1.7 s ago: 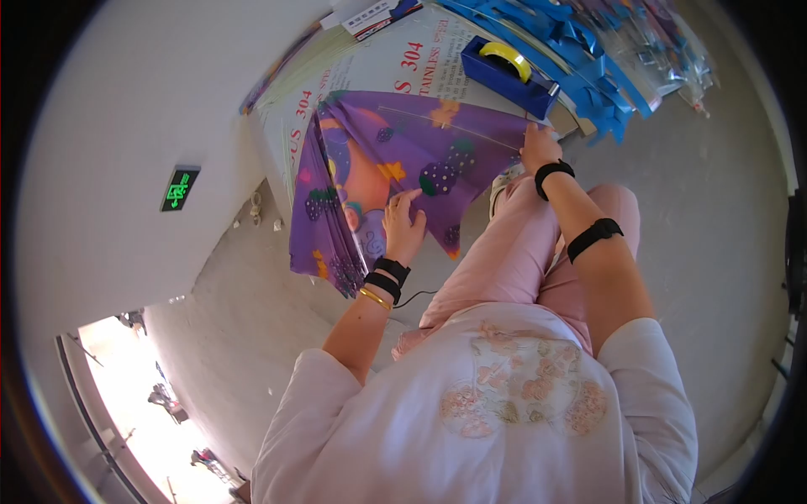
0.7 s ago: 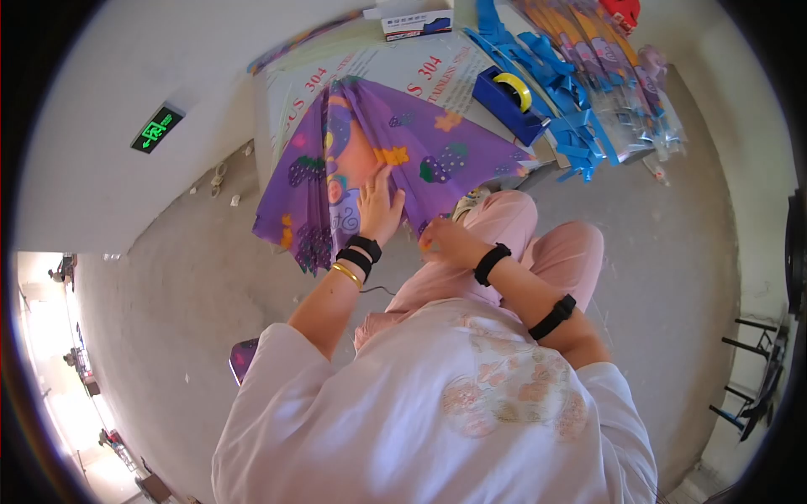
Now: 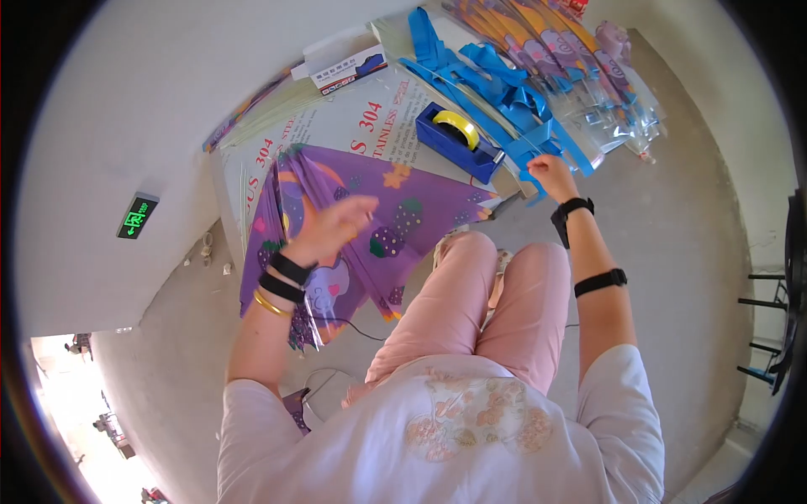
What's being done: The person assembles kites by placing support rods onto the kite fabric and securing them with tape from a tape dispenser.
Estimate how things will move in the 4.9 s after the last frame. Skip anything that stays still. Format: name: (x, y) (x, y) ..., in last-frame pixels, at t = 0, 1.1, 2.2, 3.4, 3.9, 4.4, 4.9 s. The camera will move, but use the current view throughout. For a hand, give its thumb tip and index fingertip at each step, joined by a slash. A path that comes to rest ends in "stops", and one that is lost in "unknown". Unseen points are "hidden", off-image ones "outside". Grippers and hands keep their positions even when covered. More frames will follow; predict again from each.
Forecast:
thin white support rod: hidden (460, 105) (502, 130) (522, 375) (526, 388) (573, 416) (575, 416)
small white rod connector: hidden hidden (393, 94) (410, 323) (418, 352) (426, 342) (434, 356)
left hand: (367, 220)/(376, 205) (389, 103)/(385, 106) (392, 100)/(392, 92) (387, 358)/(419, 332) (396, 386)/(426, 364) (407, 373)/(433, 348) (412, 384)/(440, 369)
right hand: (530, 169)/(529, 167) (462, 124)/(466, 122) (564, 167)/(558, 157) (595, 395)/(592, 396) (593, 402)/(588, 400) (619, 420)/(617, 424) (626, 413)/(623, 421)

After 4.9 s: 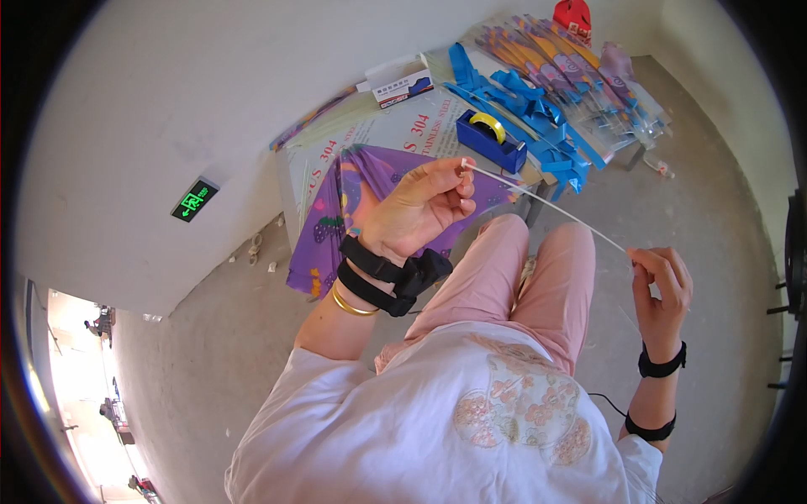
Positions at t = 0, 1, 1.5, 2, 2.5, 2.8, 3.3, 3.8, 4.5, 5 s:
thin white support rod: (580, 222) (583, 227) (588, 211) (579, 198) (502, 187) (465, 178) (443, 177) (452, 176) stops
small white rod connector: (464, 163) (467, 163) (468, 173) (460, 170) (490, 189) (435, 177) (432, 172) stops
left hand: (450, 171)/(467, 163) (456, 169)/(473, 163) (460, 183)/(474, 174) (449, 179)/(452, 177) (480, 193)/(480, 194) (430, 178)/(431, 176) (413, 189)/(411, 172) (420, 184)/(420, 162) stops
right hand: (641, 264)/(636, 256) (638, 269)/(633, 258) (652, 245)/(647, 238) (639, 224)/(634, 220) (544, 202)/(539, 194) (539, 203)/(538, 198) (490, 195)/(490, 195) (491, 190)/(490, 190) (489, 189)/(488, 189) (471, 179)/(472, 177)

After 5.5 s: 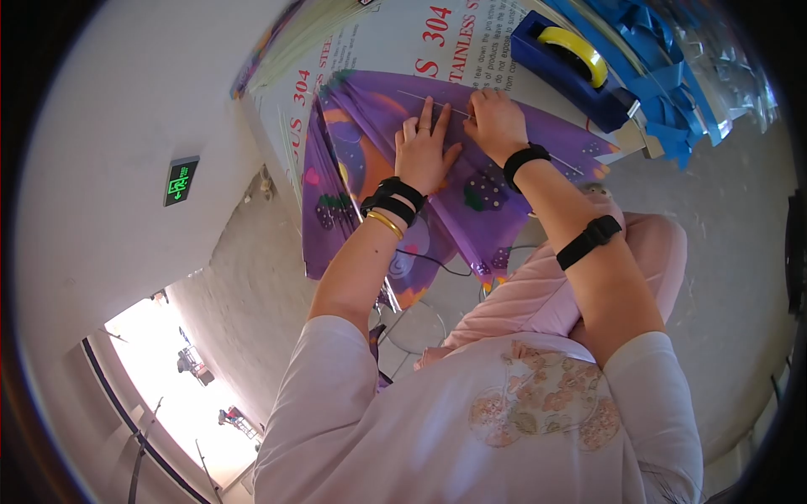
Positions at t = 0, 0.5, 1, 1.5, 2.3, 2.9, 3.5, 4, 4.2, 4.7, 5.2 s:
small white rod connector: (470, 116) hidden hidden hidden hidden (485, 123) stops
right hand: (469, 122)/(475, 108) (482, 122)/(481, 96) (484, 122)/(482, 97) (485, 123)/(484, 97) (485, 121)/(483, 96) (544, 152)/(543, 146) (608, 178)/(606, 178) (637, 179)/(638, 179) (639, 183)/(641, 182) (607, 172)/(607, 172) (589, 170)/(590, 171)

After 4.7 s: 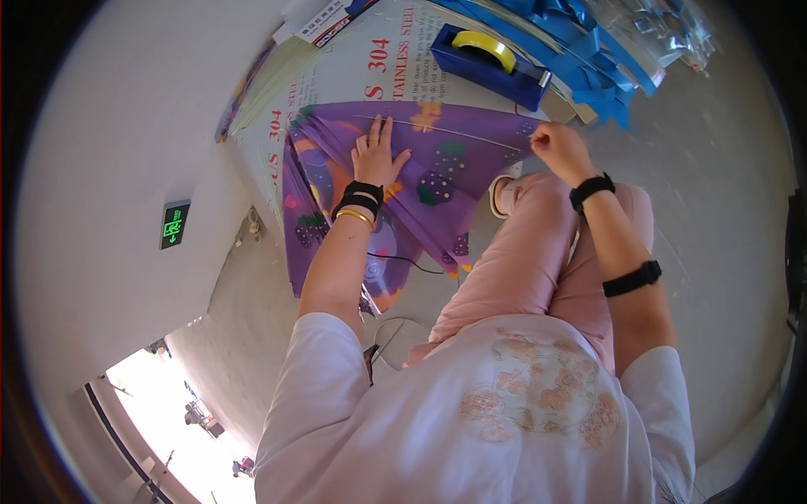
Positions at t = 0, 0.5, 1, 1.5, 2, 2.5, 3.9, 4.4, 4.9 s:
long strip of clear tape: hidden hidden hidden (535, 72) (549, 75) (636, 121) (650, 158) (609, 212) (424, 138)
left hand: (407, 153)/(389, 119) (407, 153)/(389, 120) (406, 152)/(388, 121) (493, 122)/(493, 77) (498, 115)/(497, 70) (498, 115)/(499, 70) (558, 96)/(559, 104) (472, 171)/(464, 172) (279, 133)/(281, 132)
right hand: (537, 142)/(538, 143) (523, 147)/(524, 147) (525, 142)/(529, 142) (542, 67)/(539, 63) (575, 86)/(581, 87) (714, 197)/(714, 197) (710, 223)/(711, 225) (696, 266)/(697, 264) (556, 179)/(552, 175)

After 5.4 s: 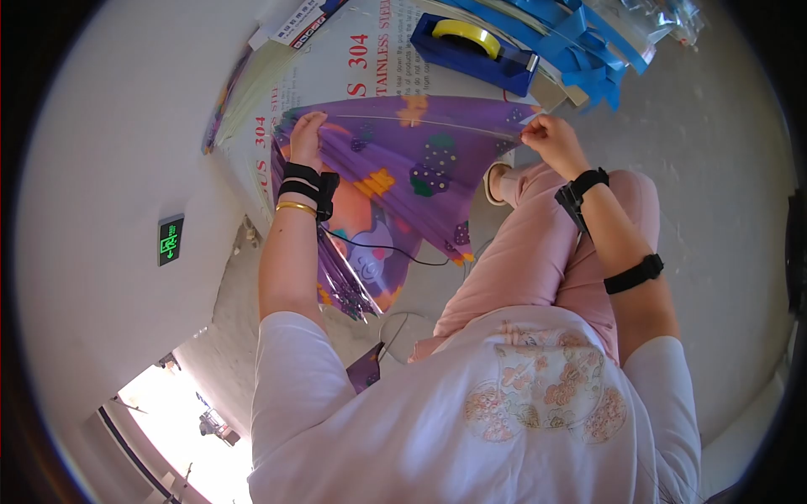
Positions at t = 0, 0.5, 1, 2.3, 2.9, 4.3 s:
long strip of clear tape: (422, 121) (427, 124) (426, 124) (430, 123) (428, 123) (441, 122)
left hand: (323, 114)/(322, 115) (334, 117)/(332, 116) (337, 116)/(334, 119) (339, 119)/(336, 125) (336, 113)/(331, 126) (513, 174)/(507, 129)
right hand: (523, 137)/(526, 136) (519, 135)/(523, 135) (517, 131)/(519, 133) (517, 130)/(523, 132) (518, 130)/(523, 132) (571, 133)/(581, 137)

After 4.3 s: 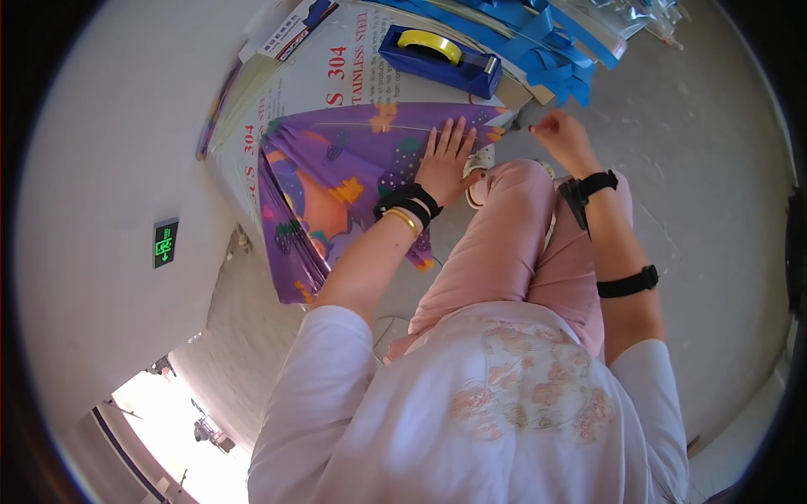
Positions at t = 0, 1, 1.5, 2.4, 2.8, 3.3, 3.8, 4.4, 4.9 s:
short piece of clear tape: hidden hidden hidden hidden (487, 63) (513, 73) stops
left hand: (479, 174)/(471, 131) (384, 136)/(353, 117) (357, 125)/(329, 115) (497, 186)/(489, 153) (475, 114)/(464, 67) (475, 117)/(462, 69) (475, 112)/(462, 68) (472, 96)/(486, 51) (474, 101)/(482, 50)
right hand: (533, 131)/(544, 134) (551, 128)/(557, 134) (532, 101)/(536, 105) (481, 50)/(486, 50) (488, 55)/(499, 57) (532, 75)/(533, 91) (511, 72)/(514, 84) (513, 67)/(516, 77) (507, 77)/(513, 79)

